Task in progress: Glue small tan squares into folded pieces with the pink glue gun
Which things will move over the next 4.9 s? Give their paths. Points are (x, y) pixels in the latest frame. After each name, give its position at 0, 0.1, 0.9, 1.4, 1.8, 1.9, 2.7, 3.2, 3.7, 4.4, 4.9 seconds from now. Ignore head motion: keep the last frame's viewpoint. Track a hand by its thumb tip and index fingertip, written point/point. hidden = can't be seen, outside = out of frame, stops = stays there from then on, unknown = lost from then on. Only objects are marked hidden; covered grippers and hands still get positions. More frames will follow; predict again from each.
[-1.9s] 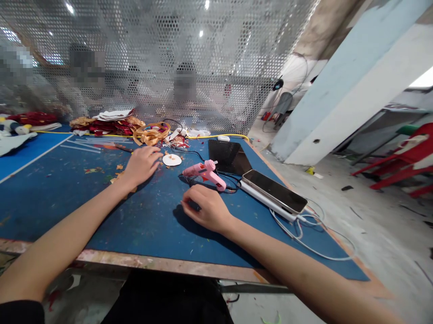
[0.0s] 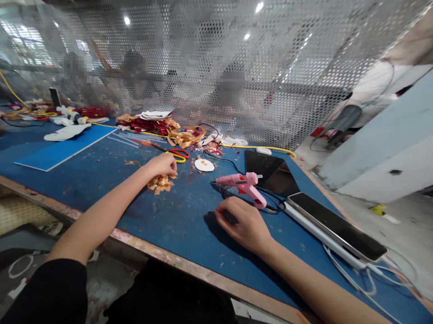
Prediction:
pink glue gun: (244, 183) (244, 183) (253, 178) (242, 195) (240, 196) (239, 196) (238, 196) (248, 195) (236, 183) stops
small tan square: hidden hidden (207, 205) (208, 206) (208, 206) (208, 206) (208, 206) (208, 205) (208, 206) (207, 205) (217, 193)
left hand: (180, 170)/(177, 168) (181, 171)/(180, 167) (207, 180)/(205, 186) (203, 202)/(195, 200) (206, 204)/(195, 201) (206, 204)/(195, 201) (205, 204)/(195, 201) (208, 206)/(195, 200) (203, 206)/(194, 202) (204, 207)/(195, 201) (214, 178)/(206, 192)
right hand: (218, 210)/(219, 216) (218, 210)/(218, 217) (250, 189)/(250, 187) (246, 199)/(243, 196) (246, 200)/(242, 197) (246, 200)/(242, 198) (239, 199)/(245, 197) (250, 197)/(253, 195) (234, 189)/(240, 187) (212, 210)/(213, 211) (221, 193)/(220, 196)

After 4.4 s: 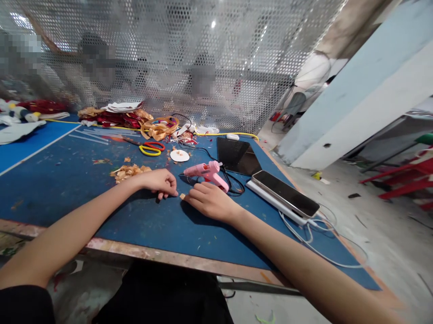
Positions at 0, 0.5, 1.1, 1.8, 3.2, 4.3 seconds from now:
small tan square: (183, 196) (190, 183) (195, 179) (196, 185) (199, 183) (196, 189)
left hand: (180, 199)/(171, 195) (187, 169)/(181, 184) (194, 179)/(193, 185) (197, 185)/(193, 188) (199, 185)/(198, 184) (191, 190)/(192, 192)
right hand: (187, 201)/(188, 201) (194, 183)/(194, 186) (199, 181)/(198, 183) (202, 184)/(200, 183) (202, 183)/(212, 185) (202, 191)/(210, 197)

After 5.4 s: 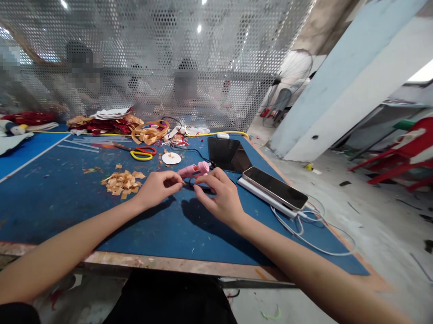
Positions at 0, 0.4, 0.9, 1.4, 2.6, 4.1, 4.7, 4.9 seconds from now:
small tan square: (183, 184) (188, 191) (189, 186) (161, 160) hidden hidden hidden hidden
left hand: (182, 184)/(181, 187) (184, 193)/(186, 194) (186, 188)/(187, 188) (160, 163)/(161, 163) (161, 164)/(162, 150) (169, 173)/(164, 155) stops
right hand: (196, 185)/(195, 186) (192, 191)/(191, 195) (195, 188)/(194, 193) (191, 192)/(193, 199) (191, 192)/(193, 199) (188, 196)/(190, 201) stops

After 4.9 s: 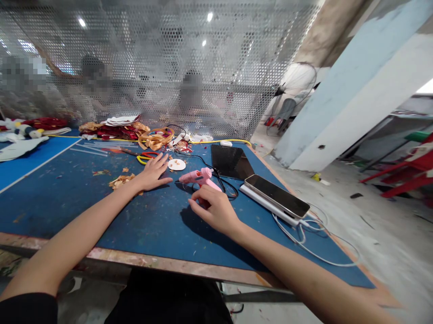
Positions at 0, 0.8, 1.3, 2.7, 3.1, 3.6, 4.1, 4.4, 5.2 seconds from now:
pink glue gun: (200, 176) (200, 176) (200, 176) (206, 194) (204, 195) (205, 196) (215, 173) (202, 177) (202, 175)
left hand: (174, 179)/(171, 162) (144, 156)/(143, 159) (153, 179)/(148, 180) (177, 206)/(170, 205) (176, 208)/(170, 206) (176, 208)/(170, 206) (177, 208)/(170, 207) (177, 209)/(173, 208) (180, 206)/(173, 206)
right hand: (191, 200)/(192, 205) (188, 206)/(186, 202) (193, 198)/(192, 202) (210, 192)/(211, 195) (210, 193)/(209, 196) (210, 196)/(210, 198) (209, 180)/(215, 179) (201, 185)/(204, 183) (192, 202)/(188, 203)

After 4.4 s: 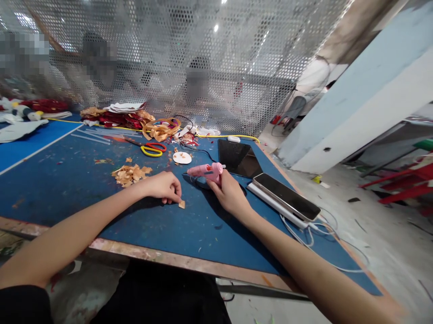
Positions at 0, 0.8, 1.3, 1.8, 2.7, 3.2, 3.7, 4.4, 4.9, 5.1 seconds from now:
small tan square: (182, 204) (182, 204) (189, 202) (191, 199) (200, 186) (200, 187) (200, 188) (197, 196) (196, 196) (191, 177)
left hand: (181, 203)/(177, 202) (187, 201)/(178, 201) (191, 203)/(182, 204) (193, 200)/(184, 200) (202, 188)/(200, 187) (200, 188)/(199, 189) (199, 188)/(196, 190) (191, 196)/(192, 197) (193, 194)/(192, 195) (188, 176)/(188, 179)
right hand: (208, 180)/(210, 177) (199, 197)/(195, 198) (194, 206)/(190, 207) (196, 201)/(195, 205) (206, 189)/(205, 191) (206, 189)/(204, 191) (204, 192)/(210, 191) (202, 197)/(204, 198) (199, 197)/(200, 201) (212, 187)/(217, 183)

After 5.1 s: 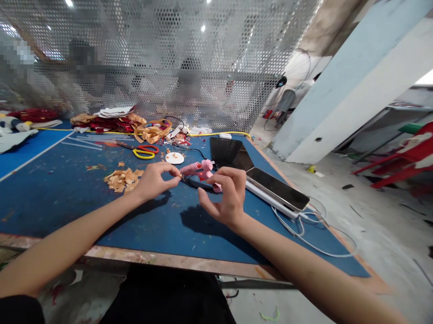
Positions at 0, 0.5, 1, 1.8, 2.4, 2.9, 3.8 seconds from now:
small tan square: (182, 177) (187, 189) (190, 183) (166, 150) hidden hidden hidden
left hand: (179, 177)/(178, 180) (185, 189)/(184, 191) (186, 185)/(186, 186) (167, 150)/(165, 152) (169, 161)/(167, 154) (158, 153)/(157, 147) unknown
right hand: (201, 185)/(204, 182) (191, 188)/(189, 191) (194, 185)/(194, 189) (196, 189)/(195, 192) (195, 190)/(194, 192) (202, 183)/(199, 184) (222, 166)/(223, 166)

